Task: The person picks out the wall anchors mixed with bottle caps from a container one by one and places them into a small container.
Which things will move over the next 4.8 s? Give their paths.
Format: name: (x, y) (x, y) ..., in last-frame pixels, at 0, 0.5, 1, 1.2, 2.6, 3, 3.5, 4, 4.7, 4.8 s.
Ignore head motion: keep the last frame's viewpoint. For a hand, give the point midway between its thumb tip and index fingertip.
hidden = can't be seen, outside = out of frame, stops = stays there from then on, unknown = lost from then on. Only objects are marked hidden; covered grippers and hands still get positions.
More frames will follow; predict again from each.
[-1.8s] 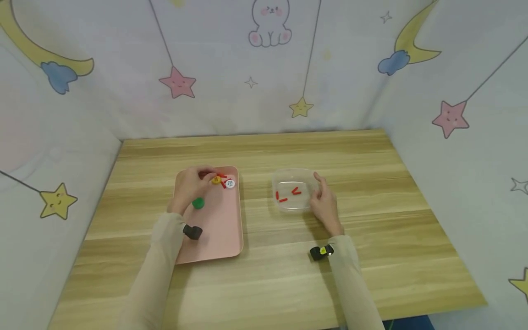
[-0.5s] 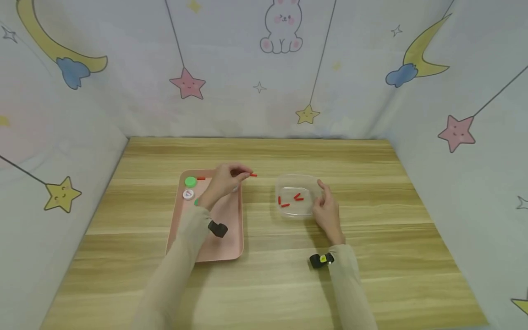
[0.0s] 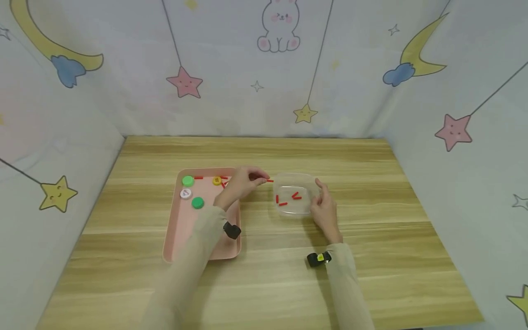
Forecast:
red wall anchor: (270, 182) (282, 187) (289, 195) stops
left hand: (264, 180) (276, 186) (283, 187) (281, 185) (223, 171) (206, 173) (199, 178) stops

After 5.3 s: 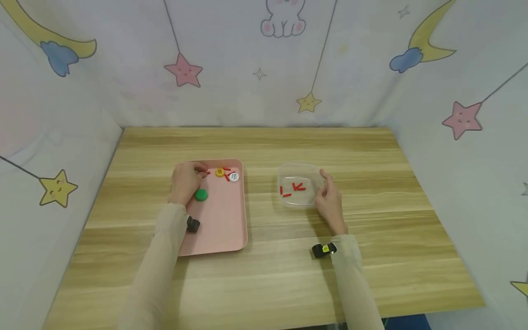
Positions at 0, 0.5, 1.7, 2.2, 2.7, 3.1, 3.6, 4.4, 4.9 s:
red wall anchor: (206, 172) (207, 169) (229, 163) (242, 167) (256, 167) (275, 170) (291, 176) (290, 195) (290, 195)
left hand: (203, 171) (204, 168) (226, 162) (236, 166) (250, 167) (268, 170) (285, 176) (293, 179) (272, 170)

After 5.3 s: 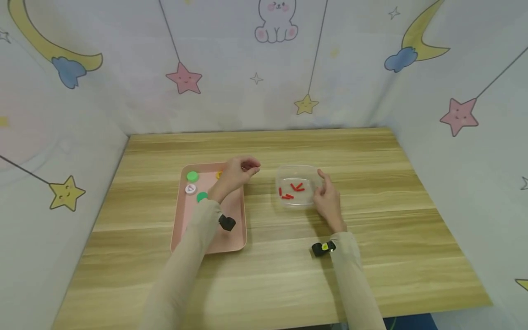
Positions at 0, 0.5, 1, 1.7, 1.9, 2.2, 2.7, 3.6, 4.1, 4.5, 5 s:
red wall anchor: (228, 181) (228, 181) (228, 181) (229, 183) (230, 183) (229, 183) (228, 172) (259, 168) (278, 175) (290, 177) (299, 181)
left hand: (255, 168) (232, 167) (224, 176) (225, 180) (224, 181) (224, 180) (222, 172) (253, 169) (270, 174) (283, 176) (295, 179)

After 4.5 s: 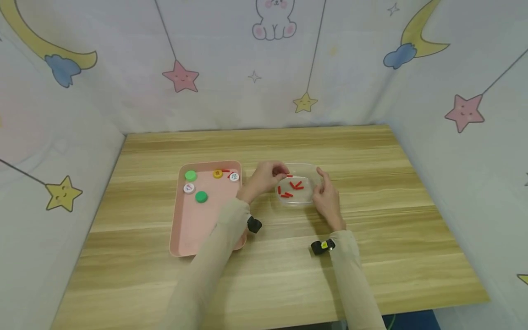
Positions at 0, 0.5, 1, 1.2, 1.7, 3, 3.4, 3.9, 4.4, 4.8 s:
left hand: (282, 175) (294, 178) (294, 179) (291, 176) (277, 170) (235, 167) (226, 170) (226, 175) stops

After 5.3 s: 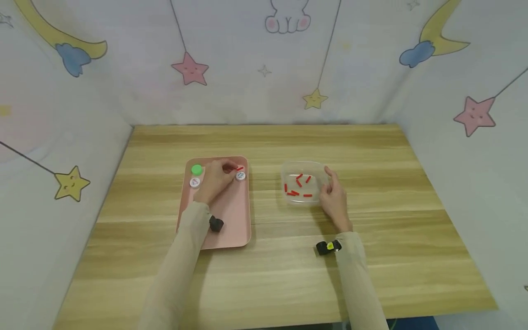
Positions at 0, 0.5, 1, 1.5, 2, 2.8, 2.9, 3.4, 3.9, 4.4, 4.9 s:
red wall anchor: (239, 169) (243, 166) (255, 165) (267, 168) (279, 170) (293, 173) (295, 173) (300, 177) stops
left hand: (234, 169) (237, 167) (247, 167) (260, 168) (272, 170) (286, 172) (288, 173) (293, 173) (284, 167) (264, 160) (247, 161)

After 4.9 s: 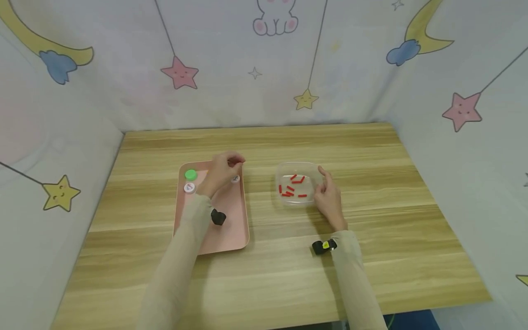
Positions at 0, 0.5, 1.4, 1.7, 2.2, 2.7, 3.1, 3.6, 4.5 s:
red wall anchor: hidden hidden (226, 170) (226, 172) (229, 169) (230, 169) (241, 165) (262, 167) (287, 178)
left hand: (240, 163) (228, 166) (221, 170) (223, 171) (225, 168) (226, 167) (237, 165) (258, 166) (281, 177)

